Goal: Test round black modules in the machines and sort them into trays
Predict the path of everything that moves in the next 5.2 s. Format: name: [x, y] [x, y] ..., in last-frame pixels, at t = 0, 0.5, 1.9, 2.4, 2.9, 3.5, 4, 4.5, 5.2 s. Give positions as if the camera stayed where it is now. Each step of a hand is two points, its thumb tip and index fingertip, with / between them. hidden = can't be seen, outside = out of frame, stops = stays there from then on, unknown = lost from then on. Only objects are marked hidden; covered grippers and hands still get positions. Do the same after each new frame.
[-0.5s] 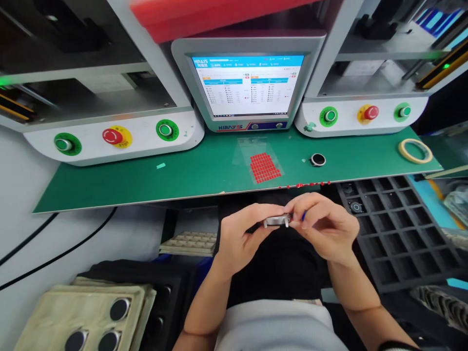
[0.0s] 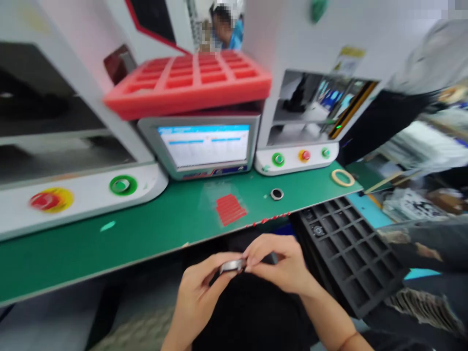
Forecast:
round black module with silver rim: [233, 267] [234, 260] [228, 225] [202, 214] [201, 218] stops
round black module with silver rim: [276, 194] [276, 194] [276, 194] [280, 192] [258, 208] [218, 244] [211, 270] [214, 282] [212, 282]
small red sticker: hidden hidden hidden hidden [200, 274] [191, 303] outside outside outside
left hand: [238, 265]/[244, 258] [242, 263]/[246, 251] [226, 234]/[229, 220] [200, 217]/[203, 213] [215, 229]/[217, 223] [208, 245]/[228, 238] [226, 269]/[226, 258] [225, 284]/[226, 267] [225, 286]/[229, 268]
right hand: [247, 268]/[251, 271] [249, 262]/[254, 261] [216, 279]/[234, 259] [274, 195]/[281, 187] [257, 210]/[265, 200] [221, 255]/[225, 226] [233, 267]/[236, 265] [236, 273]/[237, 279] [235, 277]/[243, 281]

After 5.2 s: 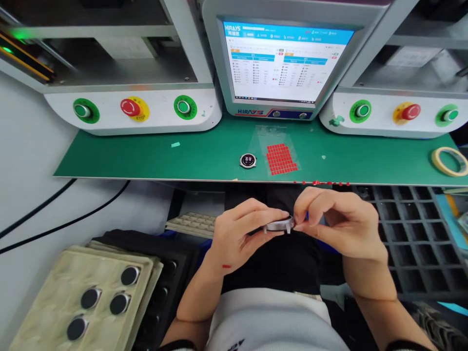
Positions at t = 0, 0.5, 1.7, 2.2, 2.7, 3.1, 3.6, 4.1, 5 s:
round black module with silver rim: [248, 160] [248, 160] [248, 160] [248, 160] [255, 159] [274, 172] [328, 227] [379, 250] [372, 258]
round black module with silver rim: [279, 224] [273, 216] [277, 202] [331, 211] [373, 228] stops
small red sticker: [226, 266] [228, 264] [235, 240] [282, 230] [240, 179] [239, 198] [270, 235] [260, 227] hidden
small red sticker: hidden hidden [236, 254] [282, 239] [239, 187] [239, 208] [265, 244] [258, 237] hidden
left hand: [282, 231]/[289, 217] [280, 222]/[284, 207] [282, 203]/[271, 197] [314, 206]/[306, 195] [260, 167]/[260, 153] [274, 178]/[257, 159] [314, 222]/[305, 217] [298, 207]/[299, 206] [231, 209]/[235, 218]
right hand: [295, 227]/[310, 235] [292, 222]/[307, 226] [288, 212]/[296, 195] [334, 212]/[328, 200] [374, 228]/[376, 230] [362, 218]/[360, 214] [331, 228]/[333, 217] [383, 248]/[383, 250] [240, 238]/[244, 238]

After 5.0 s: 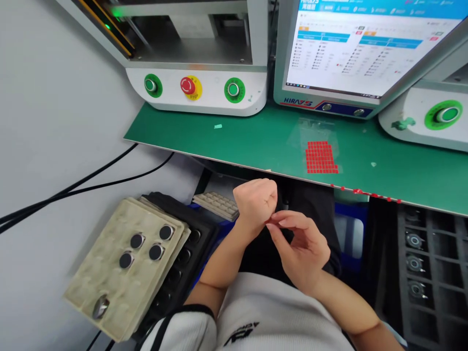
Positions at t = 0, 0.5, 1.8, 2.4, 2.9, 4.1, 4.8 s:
round black module with silver rim: [166, 232] [166, 232] [155, 238] [291, 243] [311, 227] [301, 238] [283, 198]
small red sticker: hidden hidden [292, 227] [292, 209] [318, 204] [305, 245] [344, 215]
small red sticker: hidden hidden [144, 268] [228, 258] hidden hidden [236, 244]
left hand: [266, 196]/[269, 207] [265, 195]/[269, 207] [164, 229]/[153, 230] [286, 262]/[273, 223] [299, 244]/[297, 211] [308, 257]/[311, 220] [282, 209]/[275, 167]
right hand: [272, 227]/[279, 228] [272, 225]/[282, 238] [291, 229]/[314, 235] [302, 242]/[319, 218] [318, 226]/[331, 199] [304, 246]/[324, 239] [352, 212]/[372, 198]

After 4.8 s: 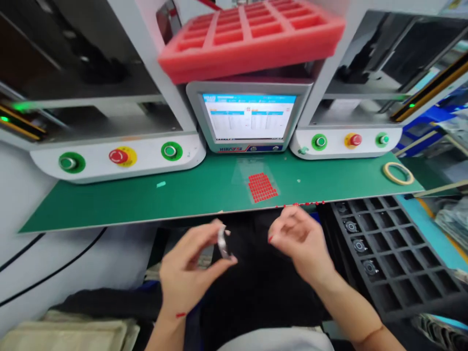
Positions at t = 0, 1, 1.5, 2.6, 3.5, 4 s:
round black module with silver rim: [223, 242] [247, 247] [247, 252] [236, 236] [246, 249] [253, 252]
small red sticker: [271, 238] [253, 256] [251, 258] [231, 227] hidden hidden
small red sticker: [180, 315] [182, 320] [179, 327] [189, 298] hidden hidden
left hand: [229, 251]/[210, 217] [261, 269]/[248, 231] [258, 270]/[249, 237] [230, 231]/[245, 227] [249, 251]/[257, 238] [259, 256]/[263, 240]
right hand: [273, 234]/[285, 216] [251, 256]/[268, 237] [249, 258]/[267, 240] [267, 231]/[275, 230] [247, 248]/[240, 238] [255, 245]/[249, 242]

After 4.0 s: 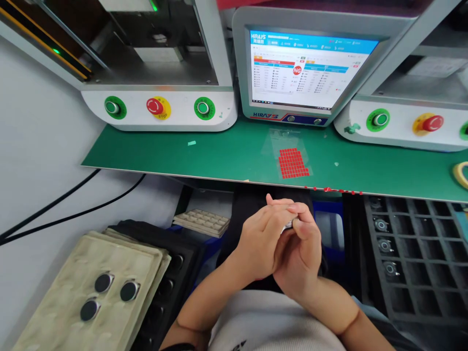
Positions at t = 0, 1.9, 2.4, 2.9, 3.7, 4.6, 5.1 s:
round black module with silver rim: [288, 225] [305, 248] [292, 241] [289, 240] [283, 230] [252, 154] [253, 161]
right hand: [291, 218]/[286, 214] [285, 297]/[309, 250] [276, 271]/[305, 239] [271, 270]/[295, 250] [276, 262]/[295, 240] [296, 211]/[305, 201] [290, 205]/[295, 202]

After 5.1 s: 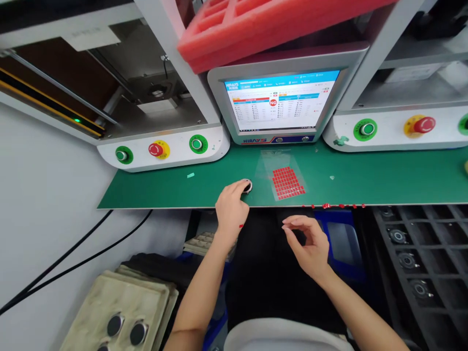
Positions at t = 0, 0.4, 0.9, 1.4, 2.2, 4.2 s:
small red sticker: [241, 226] [255, 248] [257, 248] [275, 252] [333, 206] hidden
left hand: [238, 200]/[253, 184] [248, 220]/[258, 228] [245, 223]/[256, 230] [179, 256]/[191, 257] [194, 259]/[205, 258] unknown
right hand: [287, 229]/[290, 227] [259, 248]/[266, 248] [260, 250]/[268, 262] [274, 254]/[292, 258] [336, 201]/[347, 210] [451, 3]/[458, 1]

